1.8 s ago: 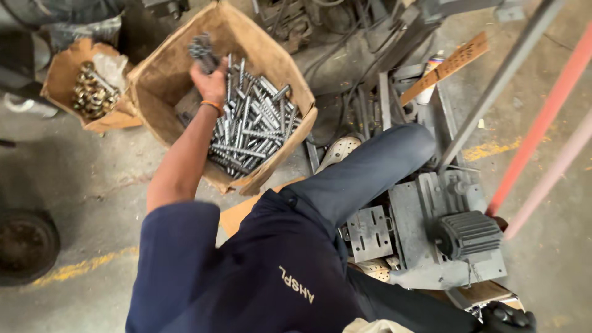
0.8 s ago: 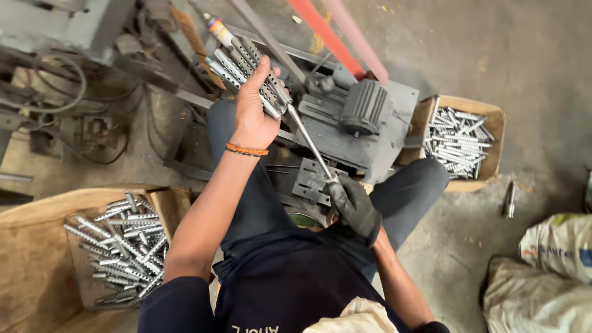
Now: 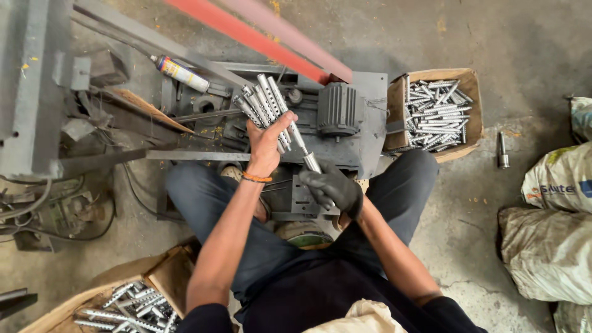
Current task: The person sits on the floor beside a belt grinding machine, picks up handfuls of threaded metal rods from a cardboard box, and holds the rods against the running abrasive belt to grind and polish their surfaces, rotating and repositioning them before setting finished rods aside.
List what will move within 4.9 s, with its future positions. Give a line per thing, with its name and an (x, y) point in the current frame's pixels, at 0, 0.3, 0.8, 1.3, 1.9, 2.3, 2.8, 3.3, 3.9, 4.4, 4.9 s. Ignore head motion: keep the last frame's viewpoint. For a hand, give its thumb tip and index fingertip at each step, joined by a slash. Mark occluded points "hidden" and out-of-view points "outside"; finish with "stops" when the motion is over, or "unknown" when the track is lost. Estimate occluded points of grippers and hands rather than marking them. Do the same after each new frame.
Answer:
pointed steel holding tool: (312, 164) (308, 155) (311, 158) (312, 149) (322, 109) (318, 106) (314, 107) (312, 106) (310, 102) (308, 91) (305, 79)
single perforated metal rod: (284, 111) (288, 106) (283, 102) (295, 103) (315, 70) (313, 71) (311, 71) (311, 69) (307, 65) (305, 54) (302, 41)
left hand: (289, 115)/(284, 110) (291, 120)/(288, 109) (288, 121)/(288, 101) (296, 120)/(295, 107) (277, 101)/(274, 100) stops
right hand: (303, 176)/(309, 184) (298, 170)/(303, 178) (299, 167)/(302, 166) (299, 158)/(302, 157) (309, 116)/(317, 126) (305, 112)/(313, 122) (304, 114)/(307, 124) (303, 116)/(307, 125) (301, 112)/(303, 121) (297, 103)/(301, 112) (289, 86)/(297, 98)

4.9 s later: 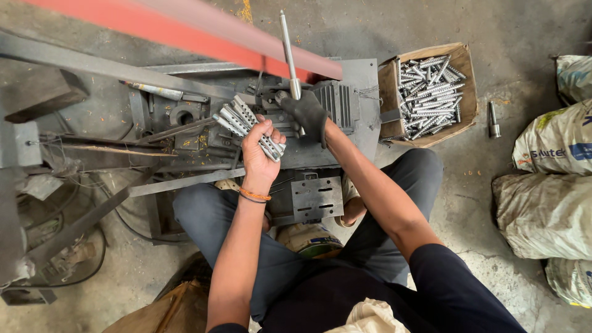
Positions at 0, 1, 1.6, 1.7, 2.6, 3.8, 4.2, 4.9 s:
bunch of perforated metal rods: (250, 127) (249, 128) (246, 126) (246, 125) (249, 123) (239, 119) (232, 133) (270, 130)
pointed steel holding tool: (295, 88) (286, 67) (284, 66) (285, 66) (293, 111) (336, 182) (330, 188) (321, 157)
single perforated metal rod: (288, 46) (282, 28) (284, 26) (284, 26) (287, 69) (231, 116) (239, 123) (306, 109)
left hand: (267, 123)/(262, 122) (265, 123)/(260, 121) (263, 123)/(258, 120) (263, 123)/(258, 120) (272, 123)/(264, 121) (251, 124)/(234, 112) (215, 117)/(235, 119) (286, 127)/(292, 127)
right hand: (279, 98)/(289, 110) (272, 75)/(284, 89) (271, 80)/(279, 87) (271, 79)/(279, 89) (283, 135)/(281, 134) (341, 197)/(338, 199) (343, 201)/(338, 213) (308, 166)/(316, 174)

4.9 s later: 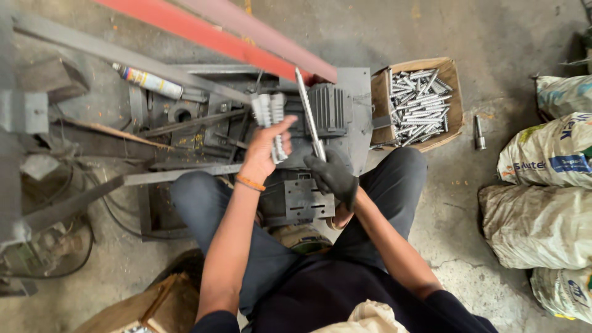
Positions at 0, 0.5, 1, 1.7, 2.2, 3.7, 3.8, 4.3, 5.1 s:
bunch of perforated metal rods: (271, 122) (255, 121) (252, 122) (250, 122) (251, 123) (251, 124) (250, 123) (249, 123) (239, 121)
pointed steel holding tool: (319, 150) (301, 114) (297, 113) (291, 96) (291, 86) (286, 70) (286, 69) (288, 103) (330, 120)
single perforated metal rod: (306, 104) (294, 75) (291, 73) (285, 55) (286, 46) (289, 31) (289, 29) (286, 64) (340, 75)
left hand: (287, 120)/(292, 121) (274, 112)/(274, 115) (271, 112)/(270, 115) (271, 113)/(268, 117) (272, 113)/(267, 119) (270, 116)/(266, 119) (270, 115)/(266, 119) (269, 115)/(267, 118) (259, 117)/(254, 117)
right hand: (306, 158)/(313, 166) (290, 124)/(295, 131) (286, 124)/(291, 130) (277, 106)/(282, 117) (275, 96)/(283, 107) (272, 79)/(267, 87) (270, 78)/(272, 87) (276, 125)/(275, 128) (316, 125)/(323, 141)

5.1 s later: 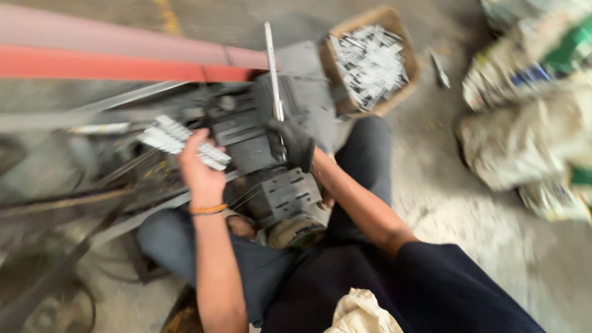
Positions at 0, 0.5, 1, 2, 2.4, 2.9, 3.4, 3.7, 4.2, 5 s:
bunch of perforated metal rods: (183, 143) (188, 140) (180, 150) (202, 143) (203, 145) (197, 148) (196, 149) (196, 150) (195, 153) (201, 155)
pointed steel holding tool: (278, 111) (354, 91) (296, 189) (256, 117) (252, 124) (248, 125) (243, 125) (242, 124) (238, 115) (235, 104)
single perforated metal rod: (272, 61) (361, 56) hidden hidden hidden hidden hidden hidden hidden hidden
single perforated metal rod: hidden hidden (189, 136) (236, 81) (232, 84) (228, 85) (223, 84) (221, 83) (218, 74) (214, 63)
left hand: (202, 132)/(198, 134) (200, 125)/(199, 127) (182, 128)/(188, 129) (213, 126)/(211, 131) (214, 128)/(211, 131) (209, 133)/(208, 132) (207, 133)/(205, 136) (207, 133)/(205, 139) (206, 136)/(203, 140) (212, 141)/(209, 144)
right hand: (266, 120)/(278, 135) (347, 95)/(344, 104) (298, 202)/(301, 205) (249, 131)/(256, 134) (242, 138)/(249, 139) (238, 140)/(246, 144) (234, 140)/(242, 146) (232, 139)/(240, 146) (230, 130)/(235, 137) (224, 118)/(236, 126)

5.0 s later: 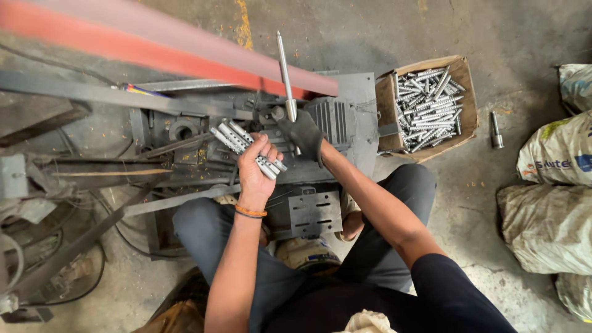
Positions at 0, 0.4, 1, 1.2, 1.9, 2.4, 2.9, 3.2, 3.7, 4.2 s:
bunch of perforated metal rods: (248, 148) (256, 149) (259, 151) (260, 150) (260, 151) (261, 150) (261, 150) (261, 150) (257, 148) (259, 135)
pointed steel holding tool: (291, 109) (292, 103) (288, 91) (294, 91) (291, 90) (290, 90) (284, 93) (282, 100) (292, 124) (299, 135)
single perforated metal rod: (284, 68) (285, 61) (285, 48) (292, 49) (291, 48) (290, 47) (279, 48) (276, 57) (283, 83) (273, 92)
left hand: (262, 138)/(258, 140) (270, 139)/(266, 141) (273, 141)/(268, 144) (274, 142)/(269, 146) (275, 143)/(269, 145) (275, 143)/(270, 146) (276, 142)/(271, 144) (276, 141)/(272, 142) (276, 141)/(269, 142) (277, 134)/(254, 124)
right hand: (278, 120)/(286, 130) (278, 113)/(287, 125) (273, 98)/(278, 110) (280, 96)/(280, 107) (277, 100)/(287, 111) (277, 102)/(289, 114) (271, 107)/(281, 116) (269, 114)/(279, 124) (282, 148)/(280, 152) (292, 155)/(304, 163)

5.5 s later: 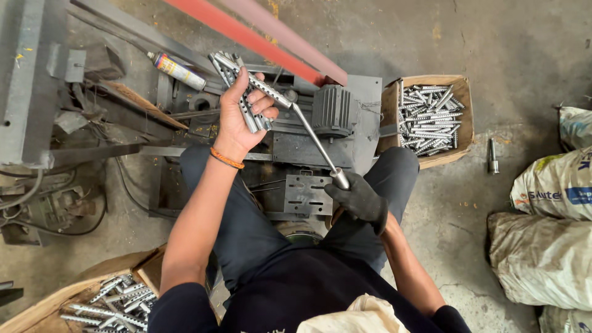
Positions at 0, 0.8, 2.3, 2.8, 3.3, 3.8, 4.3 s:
bunch of perforated metal rods: (242, 93) (293, 117) (260, 109) stops
pointed steel holding tool: (335, 171) (326, 150) (299, 107) (300, 92) (302, 80) (304, 73) (304, 73)
single perforated metal rod: (257, 83) (313, 103) (299, 69) (301, 55) (304, 43) (309, 37) (310, 37)
left hand: (240, 70)/(255, 79) (310, 117)/(316, 119) (275, 97)/(274, 101) stops
right hand: (326, 188)/(337, 195) (312, 159)/(318, 164) (289, 117)/(292, 124) (289, 103)/(291, 109) (289, 89)/(291, 97) (291, 81)/(294, 90) (292, 81)/(294, 90)

